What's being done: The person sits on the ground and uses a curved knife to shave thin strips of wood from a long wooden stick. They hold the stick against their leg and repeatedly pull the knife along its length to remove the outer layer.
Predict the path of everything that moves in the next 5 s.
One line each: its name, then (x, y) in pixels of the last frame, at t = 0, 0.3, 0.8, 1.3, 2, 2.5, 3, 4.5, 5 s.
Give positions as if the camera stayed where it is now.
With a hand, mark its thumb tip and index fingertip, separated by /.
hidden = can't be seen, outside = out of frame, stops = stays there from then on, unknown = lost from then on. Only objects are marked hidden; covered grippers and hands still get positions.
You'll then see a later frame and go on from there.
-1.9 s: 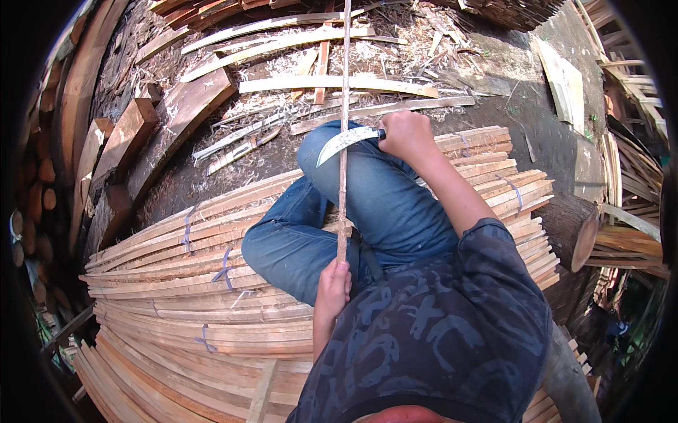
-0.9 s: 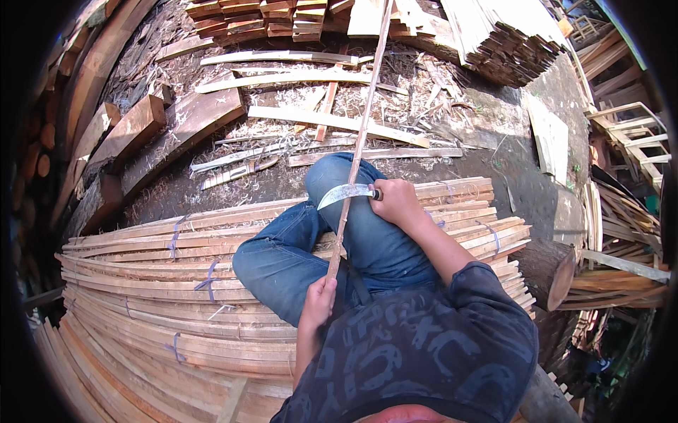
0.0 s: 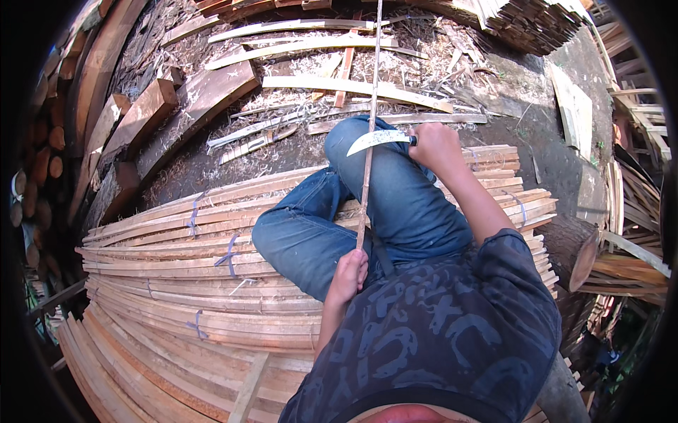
long wooden stick: (370, 148) (367, 146) (361, 144) (360, 145) (362, 145) (359, 140) (361, 145) (353, 142) (363, 131)
curved knife: (386, 136) (386, 126) (379, 89) (448, 87) (385, 126) (388, 102) (482, 83) (370, 87) (383, 98)
left hand: (357, 247)/(363, 264) (360, 245)/(366, 264) (348, 237)/(363, 259) (346, 251)/(358, 270) (358, 245)/(346, 255) (359, 241)/(345, 254) (358, 266)/(349, 268) (336, 245)/(353, 268) (350, 248)/(350, 250)
right hand: (414, 139)/(420, 139) (413, 128)/(417, 124) (402, 95)/(408, 90) (453, 103)/(461, 111) (413, 132)/(420, 127) (417, 109)/(424, 104) (484, 101)/(489, 108) (376, 108)/(385, 113) (379, 117)/(385, 123)

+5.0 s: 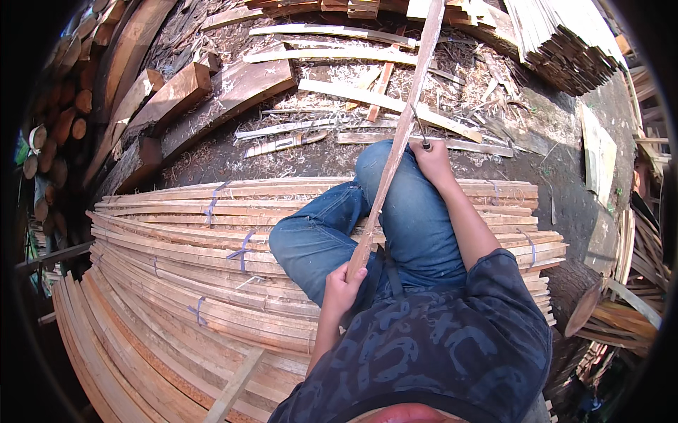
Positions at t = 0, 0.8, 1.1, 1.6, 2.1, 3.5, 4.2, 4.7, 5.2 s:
long wooden stick: (395, 157) (389, 129) (383, 134) (377, 124) (397, 135) (394, 179) (389, 182) (393, 179) (401, 177)
curved knife: (420, 127) (458, 145) (427, 144) (415, 154) (401, 182) (412, 192) (412, 187) (394, 194) (407, 190)
left hand: (363, 267)/(363, 269) (338, 272)/(343, 291) (345, 262)/(344, 275) (345, 253)/(337, 259) (356, 259)/(346, 262) (354, 286)/(329, 296) (350, 290)/(326, 300) (364, 277)/(342, 289) (375, 272)/(354, 285)
right hand: (413, 145)/(417, 151) (444, 159)/(450, 164) (426, 163)/(434, 172) (416, 179)/(428, 177) (420, 204)/(423, 193) (431, 209)/(440, 204) (430, 209)/(440, 201) (416, 212)/(430, 207) (432, 199)/(441, 199)

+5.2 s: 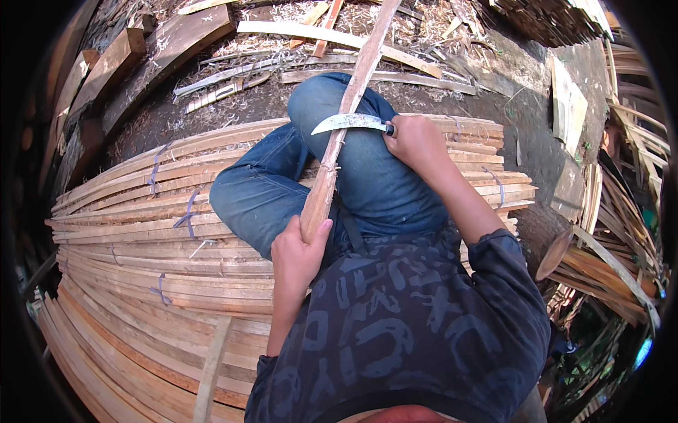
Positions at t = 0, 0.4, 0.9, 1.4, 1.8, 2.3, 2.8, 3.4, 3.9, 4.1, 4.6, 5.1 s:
long wooden stick: (350, 106) (356, 104) (347, 114) (355, 110) (348, 115) (345, 111) (341, 118) (355, 117) (360, 121) (359, 119) stops
curved knife: (358, 122) (458, 55) (375, 92) (448, 93) (379, 95) (469, 77) (360, 100) (427, 74) (383, 118) (384, 111) (490, 89) (379, 112)
left hand: (328, 219)/(306, 236) (327, 226)/(306, 241) (331, 218)/(313, 230) (330, 221)/(316, 226) (331, 221)/(314, 230) (317, 224)/(317, 246) (309, 215)/(321, 244) (317, 230)/(321, 250) (335, 229)/(312, 238) (338, 227)/(313, 236) stops
right hand: (388, 130)/(399, 130) (459, 78)/(466, 84) (401, 95)/(409, 95) (453, 112)/(458, 120) (404, 106)/(411, 101) (467, 98)/(473, 108) (390, 97)/(394, 94) (425, 90)/(430, 98) (412, 121)/(421, 125) (414, 115)/(422, 113) (494, 108)/(498, 117) (407, 117)/(413, 117)

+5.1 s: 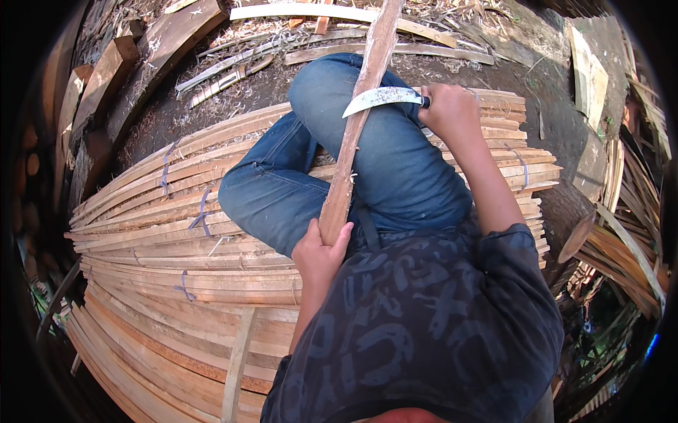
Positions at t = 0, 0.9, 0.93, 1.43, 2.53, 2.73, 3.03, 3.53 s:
long wooden stick: (362, 103) (360, 102) (359, 102) (346, 109) (352, 103) (347, 113) (338, 108) (329, 106)
curved knife: (390, 95) (390, 60) (410, 34) (375, 99) (420, 62) (366, 93) (352, 71) (344, 46)
left hand: (350, 224)/(324, 230) (344, 229)/(333, 222) (344, 230)/(332, 223) (313, 228)/(329, 250) (317, 224)/(334, 247) (317, 226)/(335, 247) (314, 217)/(337, 240) (313, 212)/(338, 236)
right hand: (421, 99)/(428, 98) (444, 66)/(454, 72) (461, 55)/(470, 61) (405, 101)/(416, 107) (439, 74)/(447, 79) (401, 92)/(403, 85) (386, 66)/(391, 56) (376, 54)/(382, 45)

